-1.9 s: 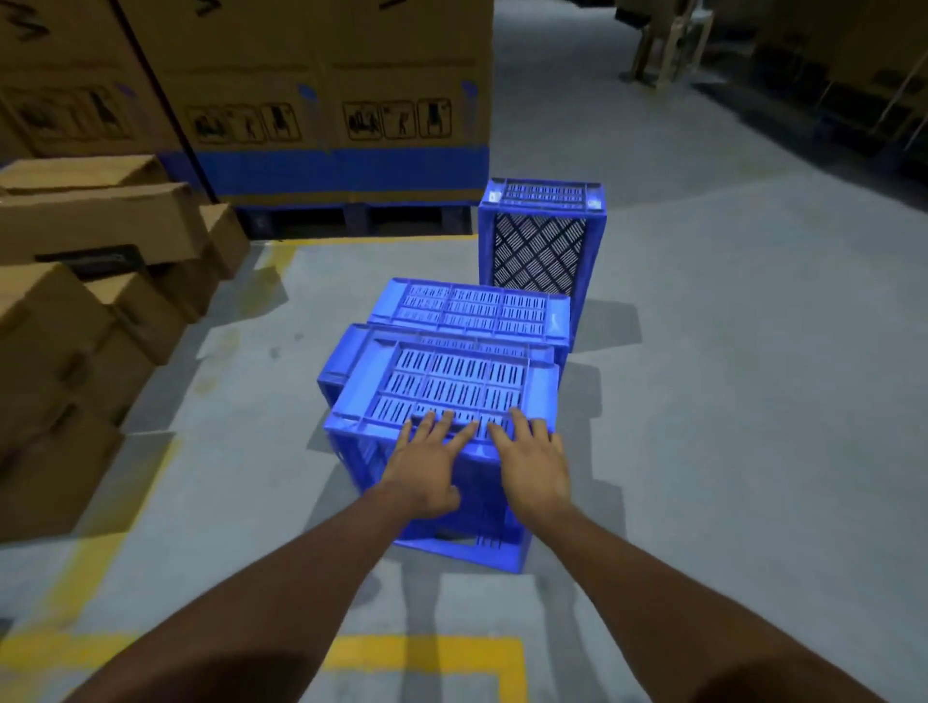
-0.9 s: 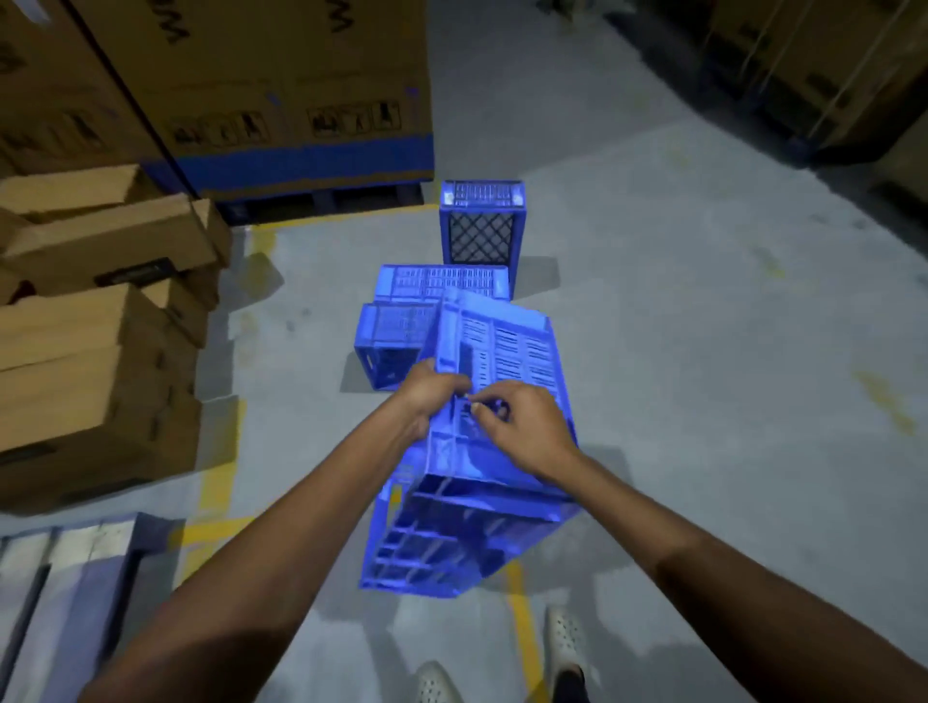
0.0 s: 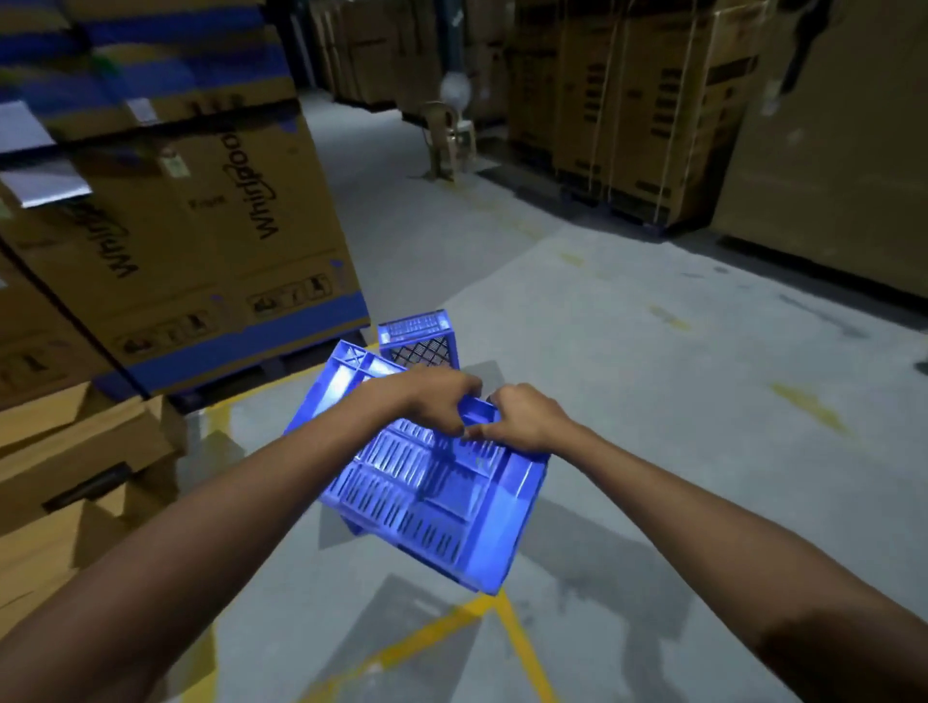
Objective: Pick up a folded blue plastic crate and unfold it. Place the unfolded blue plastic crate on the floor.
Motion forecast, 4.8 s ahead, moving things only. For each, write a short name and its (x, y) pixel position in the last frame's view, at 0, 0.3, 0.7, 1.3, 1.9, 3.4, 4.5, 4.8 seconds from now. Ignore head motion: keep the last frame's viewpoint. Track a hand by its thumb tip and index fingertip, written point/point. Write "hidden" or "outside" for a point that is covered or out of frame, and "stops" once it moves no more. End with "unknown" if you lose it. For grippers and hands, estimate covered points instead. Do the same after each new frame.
blue plastic crate: (420, 464) (519, 417) (634, 336) (713, 249) (767, 193) (802, 206) (772, 290) (772, 288)
left hand: (461, 431)/(471, 403) (535, 365)/(542, 353) (583, 255)/(586, 251) (686, 216)/(683, 198) (755, 161)/(757, 157) (777, 203)/(776, 199) (751, 285)/(752, 283) (753, 286)/(760, 274)
right hand: (460, 433)/(496, 424) (567, 342)/(587, 357) (683, 332)/(688, 330) (684, 205)/(708, 203) (792, 174)/(812, 169) (799, 207)/(806, 206) (770, 292)/(774, 291) (765, 290)/(778, 284)

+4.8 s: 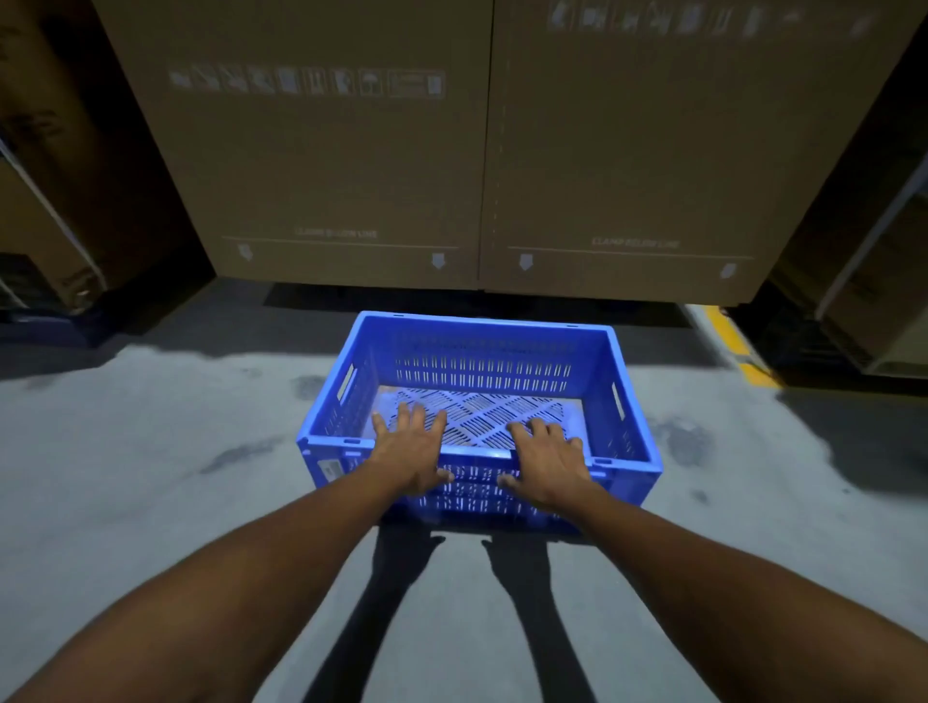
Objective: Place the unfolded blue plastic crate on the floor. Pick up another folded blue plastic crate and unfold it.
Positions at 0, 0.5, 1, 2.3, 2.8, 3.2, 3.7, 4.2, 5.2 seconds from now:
left hand: (453, 473)/(440, 410) outside unknown
right hand: (498, 476)/(514, 432) outside unknown

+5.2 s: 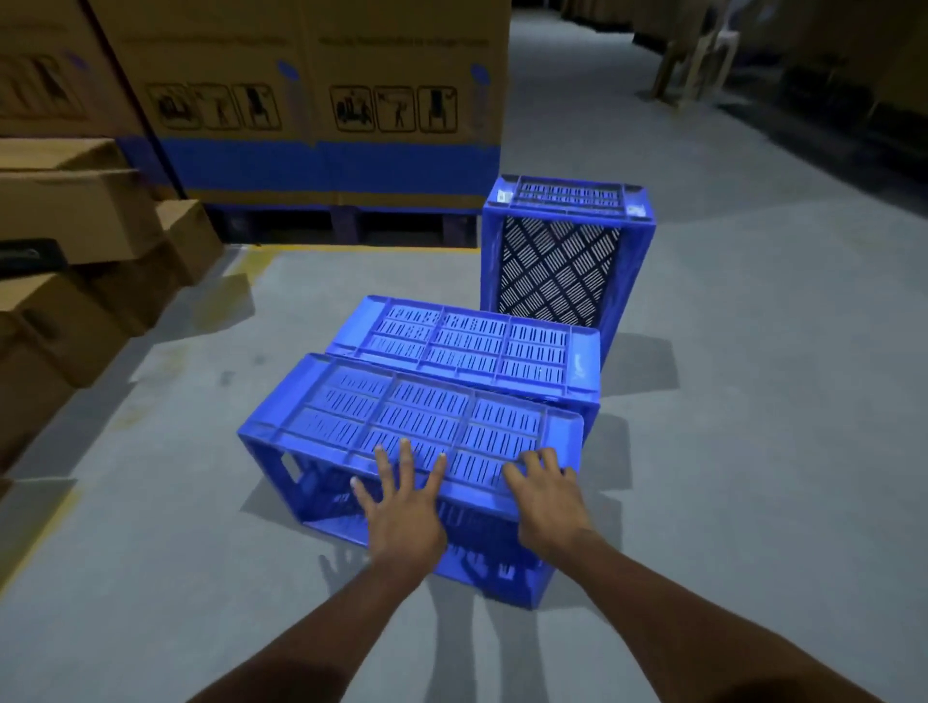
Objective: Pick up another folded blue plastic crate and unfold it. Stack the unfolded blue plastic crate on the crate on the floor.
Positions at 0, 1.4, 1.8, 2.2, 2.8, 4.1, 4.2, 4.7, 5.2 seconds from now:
blue plastic crate: (413, 464) hidden hidden hidden hidden outside outside outside outside

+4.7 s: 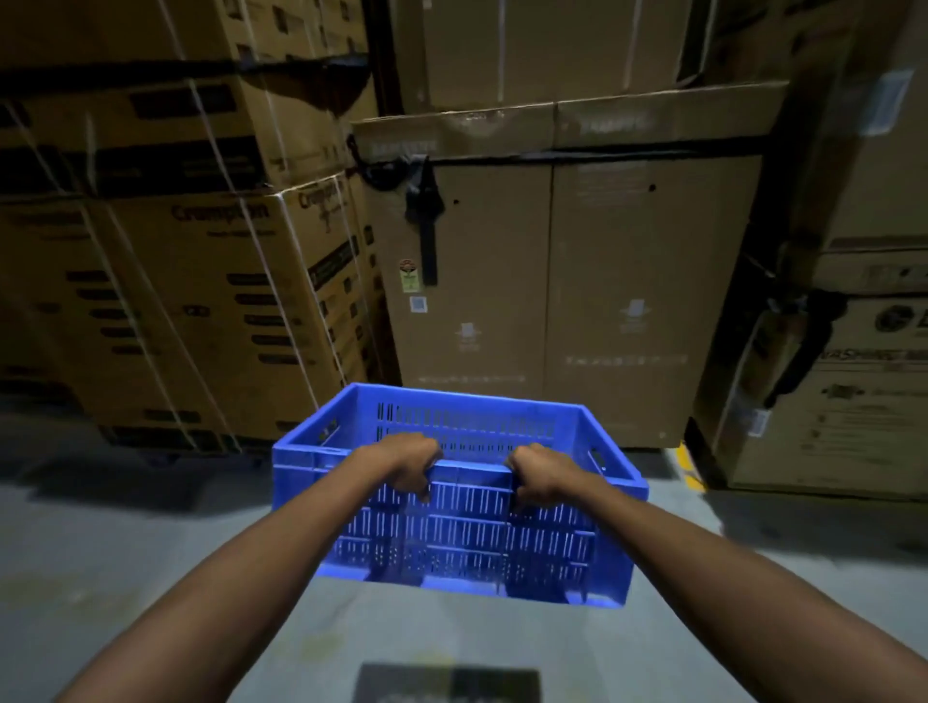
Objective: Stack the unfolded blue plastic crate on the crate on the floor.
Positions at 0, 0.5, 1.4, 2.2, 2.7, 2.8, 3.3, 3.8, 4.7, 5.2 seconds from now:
blue plastic crate: (461, 493) (507, 382) (511, 469) (514, 483) (489, 478) (491, 479) (520, 480) (551, 484) stops
left hand: (425, 502)/(426, 483) (489, 403)/(485, 397) (493, 486)/(496, 485) (499, 505)/(502, 501) (477, 499)/(479, 496) (479, 498)/(482, 495) (506, 499)/(508, 498) (537, 502)/(541, 501) (560, 475)/(548, 461) (571, 408)/(552, 391)
right hand: (517, 509)/(522, 489) (551, 400)/(547, 398) (537, 485)/(533, 485) (542, 502)/(538, 503) (521, 495)/(515, 494) (524, 496)/(517, 495) (551, 499)/(546, 497) (585, 503)/(581, 502) (564, 477)/(576, 463) (595, 394)/(608, 380)

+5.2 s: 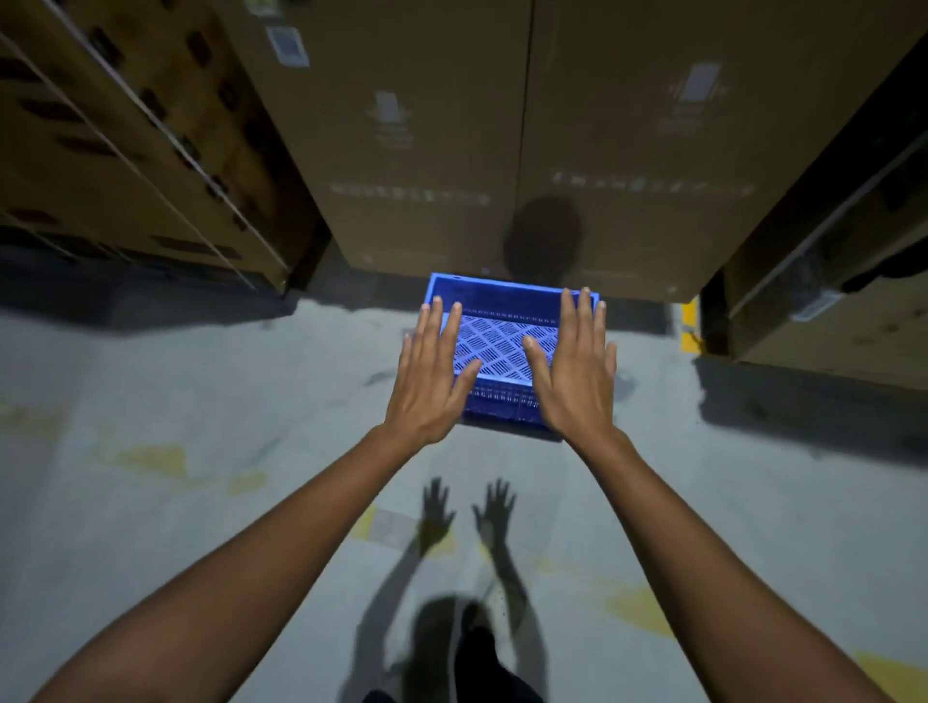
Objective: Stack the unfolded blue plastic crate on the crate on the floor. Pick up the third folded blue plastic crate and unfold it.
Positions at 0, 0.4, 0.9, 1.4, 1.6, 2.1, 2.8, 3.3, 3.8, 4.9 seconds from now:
left hand: (476, 357)/(453, 308) outside/(252, 565) unknown
right hand: (529, 334)/(570, 293) (464, 667)/(535, 553) unknown

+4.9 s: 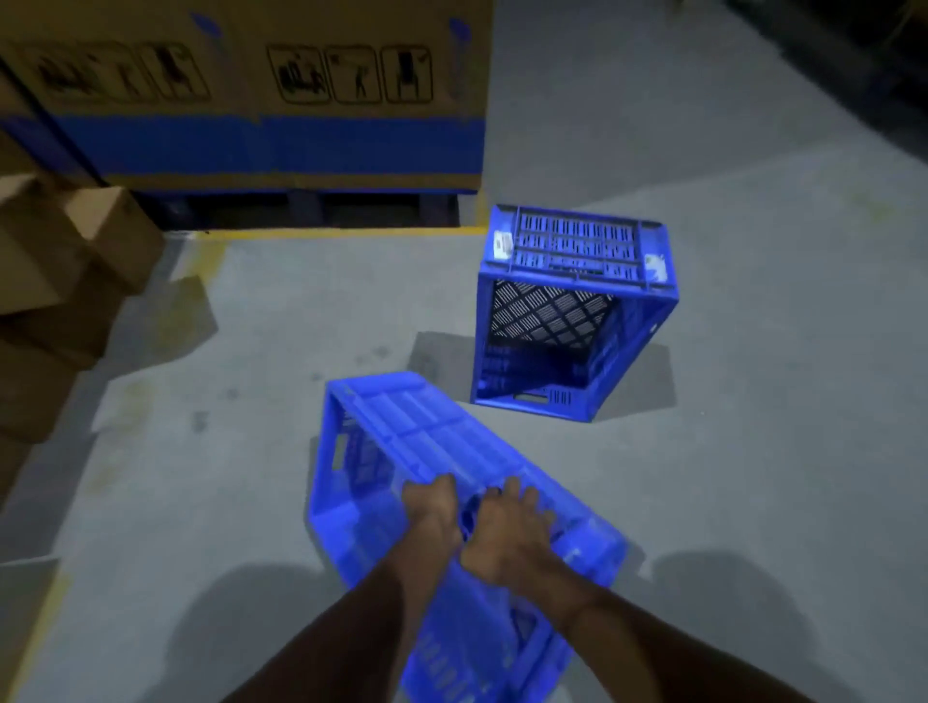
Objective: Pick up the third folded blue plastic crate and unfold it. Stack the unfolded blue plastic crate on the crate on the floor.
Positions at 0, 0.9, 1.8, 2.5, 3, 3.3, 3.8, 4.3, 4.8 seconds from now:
blue plastic crate: (457, 536) (266, 175) hidden outside outside outside outside outside outside

